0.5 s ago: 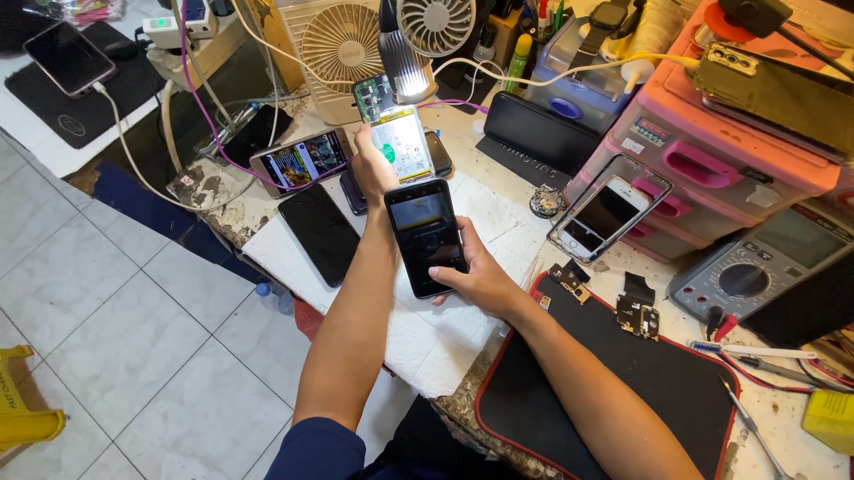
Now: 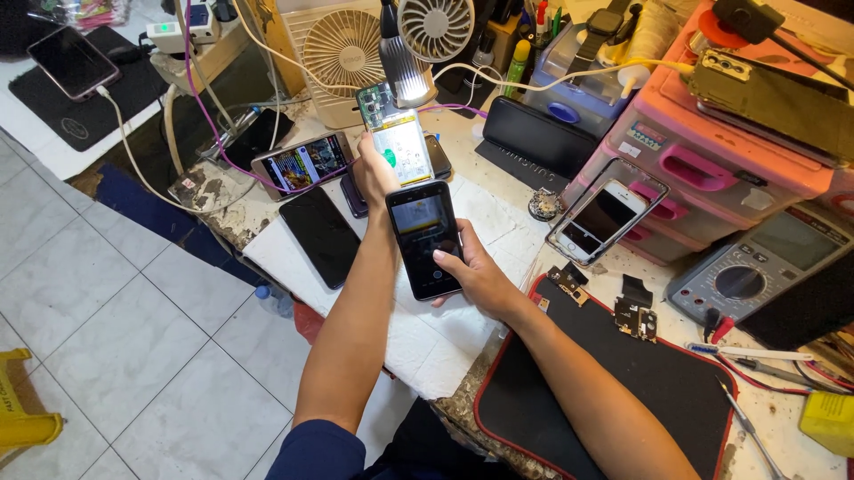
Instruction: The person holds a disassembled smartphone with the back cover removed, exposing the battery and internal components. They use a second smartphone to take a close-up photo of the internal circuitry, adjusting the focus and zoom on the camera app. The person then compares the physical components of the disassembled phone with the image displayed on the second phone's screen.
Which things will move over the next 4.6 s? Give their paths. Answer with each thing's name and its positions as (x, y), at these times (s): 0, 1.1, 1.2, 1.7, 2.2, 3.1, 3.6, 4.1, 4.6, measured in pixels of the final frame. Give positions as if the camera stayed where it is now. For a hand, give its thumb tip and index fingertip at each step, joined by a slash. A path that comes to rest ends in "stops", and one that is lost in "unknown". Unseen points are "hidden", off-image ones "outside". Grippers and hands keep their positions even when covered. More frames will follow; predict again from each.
right hand: (434, 252)/(434, 230) (429, 274)/(433, 229) (428, 274)/(432, 229) (428, 272)/(432, 230) (428, 272)/(432, 229) (430, 275)/(434, 231) (434, 257)/(433, 231) (430, 264)/(433, 232) (429, 273)/(433, 229)

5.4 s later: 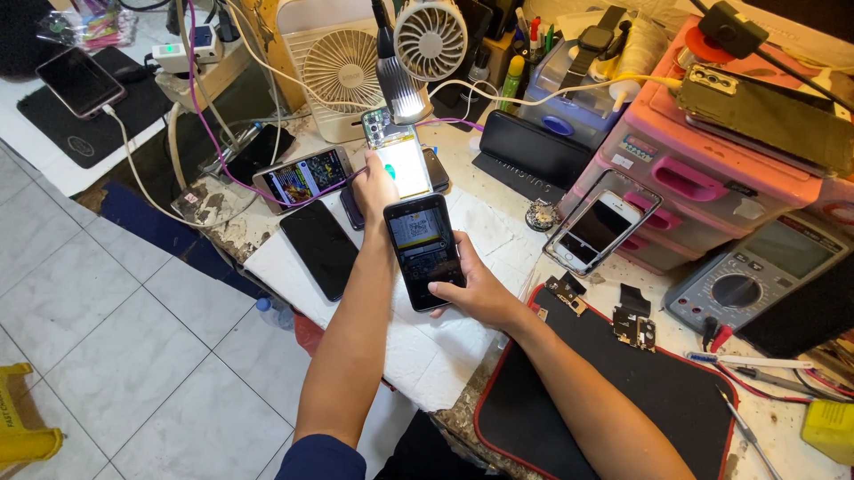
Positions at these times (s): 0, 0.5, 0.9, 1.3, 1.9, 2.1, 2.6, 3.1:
right hand: (430, 288)/(432, 238) (434, 273)/(441, 223) (437, 263)/(428, 237) (437, 267)/(427, 234) (436, 276)/(429, 223) stops

